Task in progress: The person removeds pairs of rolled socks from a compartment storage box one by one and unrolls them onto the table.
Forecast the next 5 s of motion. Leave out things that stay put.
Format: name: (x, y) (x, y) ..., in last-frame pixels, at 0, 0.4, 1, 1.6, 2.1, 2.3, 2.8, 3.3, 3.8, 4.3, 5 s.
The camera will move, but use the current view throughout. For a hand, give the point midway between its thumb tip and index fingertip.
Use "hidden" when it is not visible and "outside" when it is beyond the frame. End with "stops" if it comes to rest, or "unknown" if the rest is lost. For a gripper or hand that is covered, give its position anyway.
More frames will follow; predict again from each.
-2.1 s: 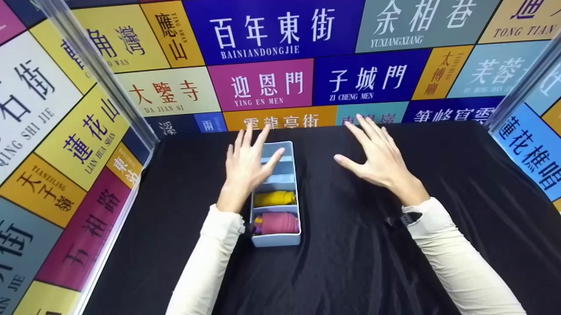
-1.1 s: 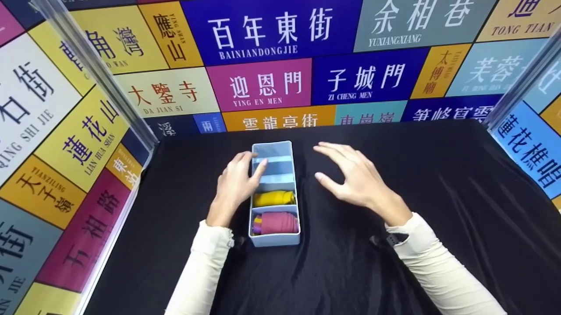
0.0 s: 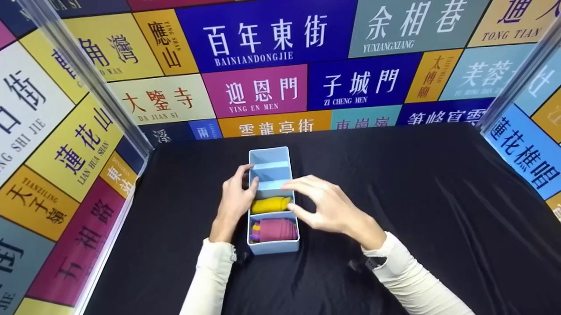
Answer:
pink sock with purple cuff and yellow toe: (275, 230) (275, 230) (275, 230) (272, 231) (272, 231) (272, 231) (272, 230) (272, 229) (274, 228) (277, 222) (294, 211)
right hand: (291, 193) (283, 207) (281, 222) (283, 228) (283, 231) (285, 230) (290, 228) (285, 225) (284, 222) (287, 216) (301, 207)

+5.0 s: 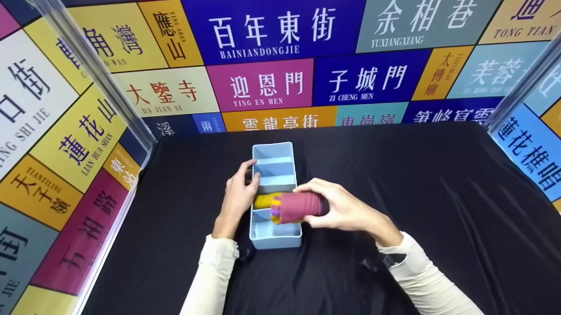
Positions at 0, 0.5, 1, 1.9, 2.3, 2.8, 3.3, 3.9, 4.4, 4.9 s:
pink sock with purple cuff and yellow toe: (297, 207) (310, 203) (327, 203) (336, 206) (337, 206) (337, 202) (338, 201) (335, 198) (332, 196) (331, 189)
left hand: (264, 163) (264, 163) (264, 163) (264, 163) (262, 160) (287, 164) (330, 201) (345, 224) stops
right hand: (305, 203) (318, 200) (334, 199) (346, 201) (346, 201) (348, 196) (349, 191) (348, 187) (346, 188) (347, 182)

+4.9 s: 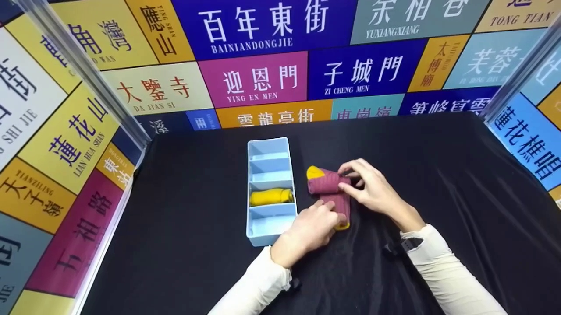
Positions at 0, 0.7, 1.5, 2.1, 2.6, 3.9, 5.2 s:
pink sock with purple cuff and yellow toe: (337, 200) (335, 195) (333, 189) (333, 187) (334, 187) (333, 183) (332, 182)
left hand: (342, 221) (344, 222) (345, 220) (351, 214) stops
right hand: (344, 177) (342, 174) (339, 162) (338, 163) (338, 158) (337, 156) (344, 149)

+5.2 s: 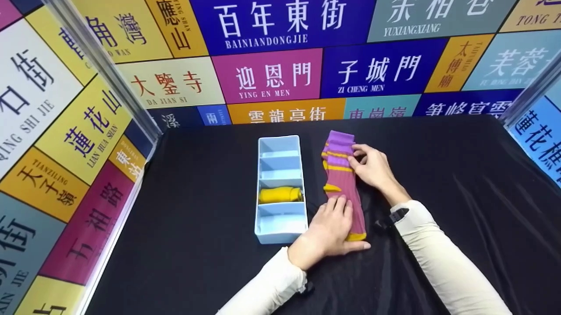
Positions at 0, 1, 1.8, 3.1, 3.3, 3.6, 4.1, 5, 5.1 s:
pink sock with purple cuff and yellow toe: (343, 182) (342, 182) (343, 181) (362, 180) (369, 178) stops
left hand: (365, 218) (367, 213) (370, 209) (360, 209) (359, 213) (361, 217) (384, 235) (369, 210) (361, 200)
right hand: (356, 149) (353, 154) (352, 155) (374, 154) (381, 150) (380, 157) (381, 166) (368, 163) (365, 163)

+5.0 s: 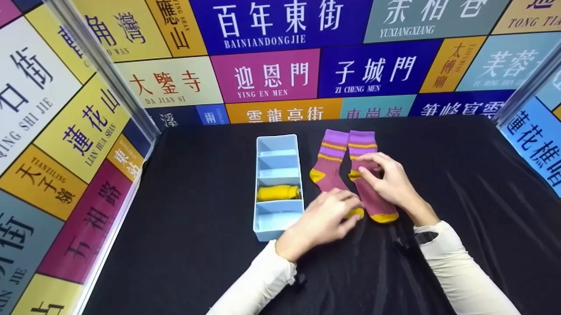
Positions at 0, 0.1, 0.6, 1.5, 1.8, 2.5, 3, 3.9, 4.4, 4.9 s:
left hand: (366, 207) (358, 197) (312, 166) (269, 159) (269, 160) (268, 160) (268, 160) (274, 160) stops
right hand: (364, 161) (361, 161) (347, 161) (312, 179) (302, 185) (288, 190) stops

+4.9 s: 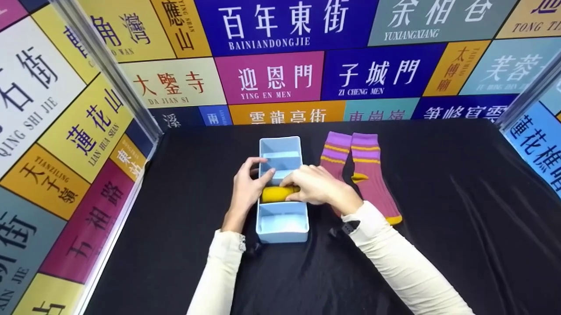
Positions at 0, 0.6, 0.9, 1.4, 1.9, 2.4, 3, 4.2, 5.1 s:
rolled yellow socks: (278, 194) (282, 188) (285, 179) (292, 180) (305, 174) (326, 177) (357, 179) (402, 185) (404, 186)
right hand: (287, 192) (290, 186) (296, 176) (300, 177) (312, 171) (332, 174) (363, 175) (407, 177) (408, 180)

